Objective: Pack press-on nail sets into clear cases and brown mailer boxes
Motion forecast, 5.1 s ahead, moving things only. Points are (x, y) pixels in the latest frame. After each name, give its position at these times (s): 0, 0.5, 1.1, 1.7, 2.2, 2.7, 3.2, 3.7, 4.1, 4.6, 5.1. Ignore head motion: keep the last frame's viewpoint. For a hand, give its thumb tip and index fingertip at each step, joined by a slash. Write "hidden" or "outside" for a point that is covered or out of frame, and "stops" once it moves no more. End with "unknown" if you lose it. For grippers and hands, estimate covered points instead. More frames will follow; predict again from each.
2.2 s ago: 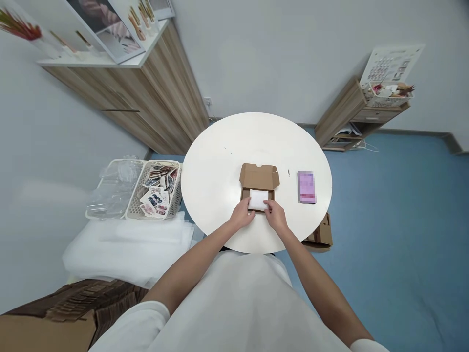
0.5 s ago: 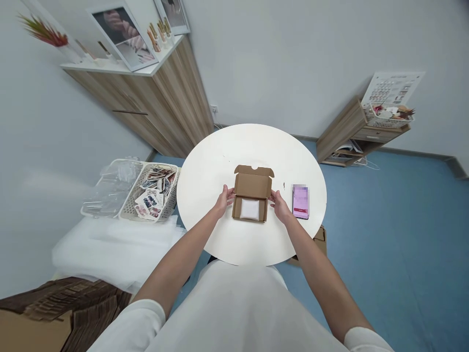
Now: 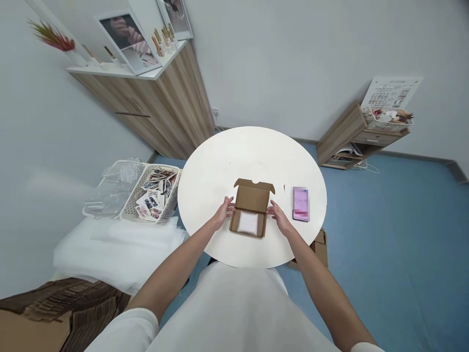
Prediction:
brown cardboard mailer box: (250, 210) (248, 216) (245, 221) (241, 223) (236, 219) (237, 218) (237, 218) (237, 217) (236, 219) (238, 231) (245, 233)
left hand: (226, 198)/(235, 199) (220, 200)/(235, 204) (229, 227)/(229, 215) (226, 237)/(226, 219) (223, 228)/(223, 211) (221, 215)/(226, 207) (221, 210)/(226, 211) (222, 216)/(225, 207) (222, 215)/(225, 210) (223, 239)/(227, 225) (231, 239)/(233, 227)
right hand: (275, 205)/(269, 201) (279, 208)/(266, 206) (255, 234)/(259, 223) (249, 239)/(259, 227) (250, 233)/(256, 221) (256, 217)/(253, 218) (256, 218)/(254, 214) (255, 222)/(255, 212) (255, 223)/(256, 215) (252, 247)/(259, 234) (260, 246)/(271, 234)

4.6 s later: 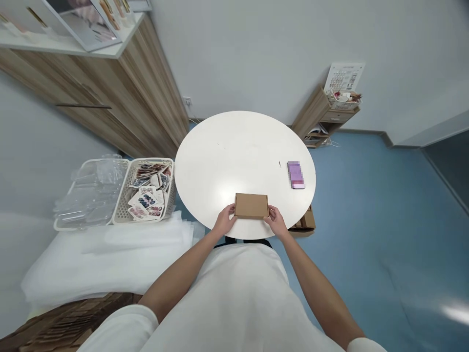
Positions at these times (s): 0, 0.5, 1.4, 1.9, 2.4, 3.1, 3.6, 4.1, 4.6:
brown cardboard mailer box: (251, 205) (257, 206) (330, 212) (356, 213) (347, 214) hidden hidden hidden hidden
left hand: (237, 217)/(237, 204) (244, 216)/(241, 206) (313, 217)/(307, 206) (336, 214)/(335, 206) (310, 213)/(306, 206) (203, 223)/(198, 217) (155, 256)/(150, 247) (143, 241)/(134, 232) (148, 206)/(141, 198)
right hand: (265, 217)/(268, 205) (272, 214)/(277, 204) (335, 223)/(332, 217) (356, 235)/(354, 234) (334, 221)/(332, 217) (238, 211)/(235, 210) (195, 220)/(194, 219) (169, 223)/(166, 217) (155, 201)/(143, 198)

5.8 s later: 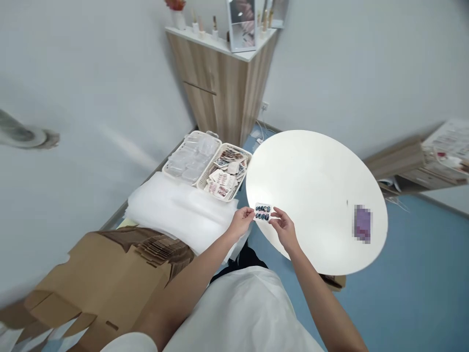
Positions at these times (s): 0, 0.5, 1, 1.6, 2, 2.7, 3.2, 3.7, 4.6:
card of dark blue press-on nails: (262, 212) (301, 234) (306, 229) (271, 211) (264, 203) (264, 198) (263, 194) (259, 187) (259, 187)
left hand: (255, 213)/(256, 215) (294, 232)/(292, 233) (298, 223)/(296, 221) (263, 211)/(262, 212) (256, 204)/(257, 203) (254, 200)/(262, 191) (252, 205)/(257, 196) (252, 208)/(258, 203) (254, 203)/(255, 191)
right hand: (272, 219)/(273, 208) (310, 246)/(308, 236) (317, 233)/(312, 229) (281, 215)/(278, 208) (270, 208)/(270, 200) (267, 211)/(271, 206) (267, 203)/(273, 196) (261, 215)/(262, 206) (259, 205)/(260, 196)

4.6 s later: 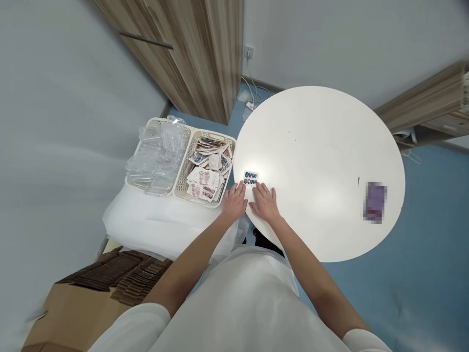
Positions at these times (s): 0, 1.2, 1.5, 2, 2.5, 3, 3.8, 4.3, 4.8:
clear hinged plastic case: hidden hidden hidden hidden (164, 175) (163, 179) (222, 243) (294, 253) (341, 240)
left hand: (247, 200)/(247, 186) (227, 256)/(226, 241) (206, 266)/(206, 250) (180, 221)/(175, 210) (163, 184)/(155, 173) (161, 187)/(155, 177) (215, 250)/(212, 234) (290, 248)/(285, 234) (334, 258)/(334, 223)
right hand: (252, 202)/(253, 189) (246, 244)/(238, 237) (218, 248)/(211, 241) (185, 202)/(180, 193) (174, 176)/(173, 172) (175, 179)/(172, 176) (235, 255)/(239, 243) (311, 266)/(311, 253) (358, 250)/(353, 243)

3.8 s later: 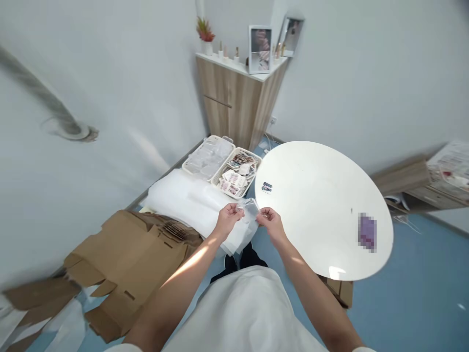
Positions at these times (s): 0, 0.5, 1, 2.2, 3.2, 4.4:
clear hinged plastic case: (248, 209) (298, 230) (336, 234) (339, 225) (335, 224) (316, 231)
left hand: (244, 211)/(240, 206) (296, 222)/(292, 219) (331, 248)/(330, 220) (336, 237)/(333, 215) (325, 232)/(319, 222) (306, 238)/(306, 233)
right hand: (258, 215)/(260, 213) (311, 236)/(312, 234) (349, 241)/(346, 241) (344, 242)/(347, 232) (353, 226)/(346, 223) (320, 244)/(320, 236)

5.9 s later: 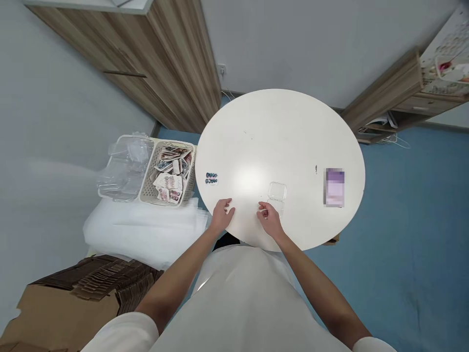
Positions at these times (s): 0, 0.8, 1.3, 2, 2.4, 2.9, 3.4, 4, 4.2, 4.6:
card of dark blue press-on nails: (211, 178) (212, 178) (214, 186) (272, 213) (275, 207) (276, 206) (275, 206) (274, 213) (276, 216) (286, 223)
clear hinged plastic case: (276, 198) (276, 198) (276, 198) (276, 198) (276, 198) (276, 198) (275, 198) (276, 205) (277, 207) (289, 212)
left hand: (233, 208)/(231, 200) (209, 186)/(208, 172) (213, 195)/(212, 179) (264, 219)/(267, 204) (268, 215)/(270, 200) (268, 214)/(270, 199) (267, 215)/(269, 200) (264, 214)/(266, 205) (266, 216)/(267, 206) (275, 222)/(274, 210)
right hand: (260, 213)/(259, 203) (218, 186)/(220, 172) (221, 194)/(224, 179) (275, 222)/(279, 205) (278, 217)/(280, 201) (277, 217)/(280, 200) (277, 217)/(281, 201) (284, 218)/(283, 205) (285, 221)/(286, 207) (305, 214)/(295, 205)

